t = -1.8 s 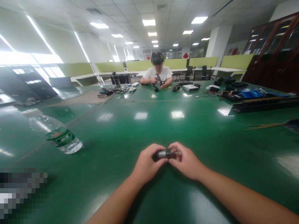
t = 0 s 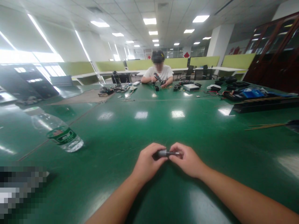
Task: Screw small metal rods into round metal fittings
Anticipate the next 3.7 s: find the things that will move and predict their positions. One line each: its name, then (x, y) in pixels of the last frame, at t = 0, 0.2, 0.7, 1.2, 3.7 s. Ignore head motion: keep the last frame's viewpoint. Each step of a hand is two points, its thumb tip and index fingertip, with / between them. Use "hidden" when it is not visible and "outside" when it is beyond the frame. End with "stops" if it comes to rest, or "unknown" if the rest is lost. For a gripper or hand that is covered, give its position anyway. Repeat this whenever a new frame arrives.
round metal fitting with shaft: (164, 153) (164, 153) (162, 151) (161, 150) (49, 208)
left hand: (166, 157)/(167, 151) (166, 157)/(167, 151) (164, 156)/(165, 149) (163, 155)/(163, 147) (144, 156)/(148, 142)
right hand: (171, 157)/(171, 154) (171, 156)/(170, 154) (171, 155)/(171, 152) (172, 153)/(171, 152) (171, 148)/(171, 153)

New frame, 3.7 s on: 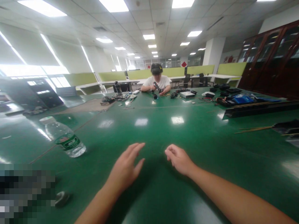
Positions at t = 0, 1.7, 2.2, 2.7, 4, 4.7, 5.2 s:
round metal fitting with shaft: (62, 199) hidden hidden hidden (163, 151) (163, 151) (160, 151)
right hand: (166, 151)/(167, 156) (164, 159)/(164, 160) (164, 159)/(165, 161) (164, 160)/(164, 161) (169, 162)/(169, 160) (169, 162)/(169, 160) (169, 161)/(166, 156)

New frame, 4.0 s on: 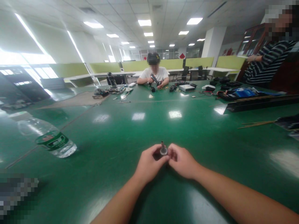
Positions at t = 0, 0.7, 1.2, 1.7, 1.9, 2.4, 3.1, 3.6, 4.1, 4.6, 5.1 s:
round metal fitting with shaft: (164, 150) (164, 150) (160, 150) (160, 152) (160, 152) (161, 153) (161, 153) (160, 153) (159, 151) (156, 151) (155, 150)
left hand: (168, 157)/(168, 150) (168, 156)/(168, 149) (163, 154)/(162, 147) (161, 154)/(163, 149) (161, 154)/(164, 150) (161, 156)/(166, 151) (161, 155)/(165, 151) (160, 155)/(164, 150) (159, 154)/(162, 148) (158, 153)/(160, 148) (156, 153)/(158, 147)
right hand: (170, 160)/(170, 158) (170, 160)/(170, 158) (170, 160)/(166, 154) (167, 160)/(165, 151) (167, 159)/(165, 150) (167, 157)/(165, 153) (167, 157)/(166, 155) (167, 156)/(167, 154) (168, 153)/(167, 153) (168, 152)/(168, 152) (168, 150)/(168, 151)

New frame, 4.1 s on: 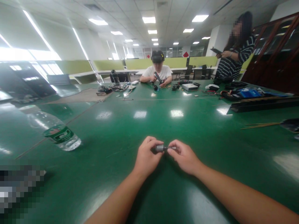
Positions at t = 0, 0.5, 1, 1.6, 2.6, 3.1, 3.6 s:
round metal fitting with shaft: (160, 148) (158, 147) (156, 147) (155, 146) (111, 153) (84, 174) outside
left hand: (161, 151)/(164, 146) (159, 150)/(162, 145) (157, 149)/(160, 144) (156, 149)/(159, 143) (119, 157)/(114, 153) unknown
right hand: (169, 150)/(169, 150) (169, 149)/(169, 149) (170, 148)/(170, 149) (169, 148)/(170, 148) (174, 138)/(175, 151) (172, 139)/(174, 152) (167, 148)/(171, 154)

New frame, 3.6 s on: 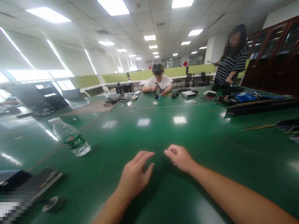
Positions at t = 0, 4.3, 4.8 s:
right hand: (166, 151)/(170, 156) (165, 160)/(167, 161) (165, 161)/(166, 161)

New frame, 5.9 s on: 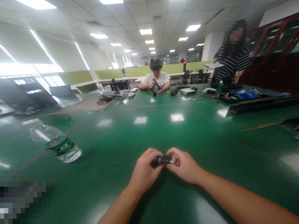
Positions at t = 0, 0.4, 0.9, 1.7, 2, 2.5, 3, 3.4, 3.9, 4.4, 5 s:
left hand: (160, 163)/(164, 159) (166, 166)/(166, 157) (164, 166)/(166, 156) (167, 166)/(167, 155) (165, 165)/(165, 159) (165, 164)/(165, 158) (165, 166)/(165, 159) (165, 165)/(164, 159) (164, 165)/(165, 159) stops

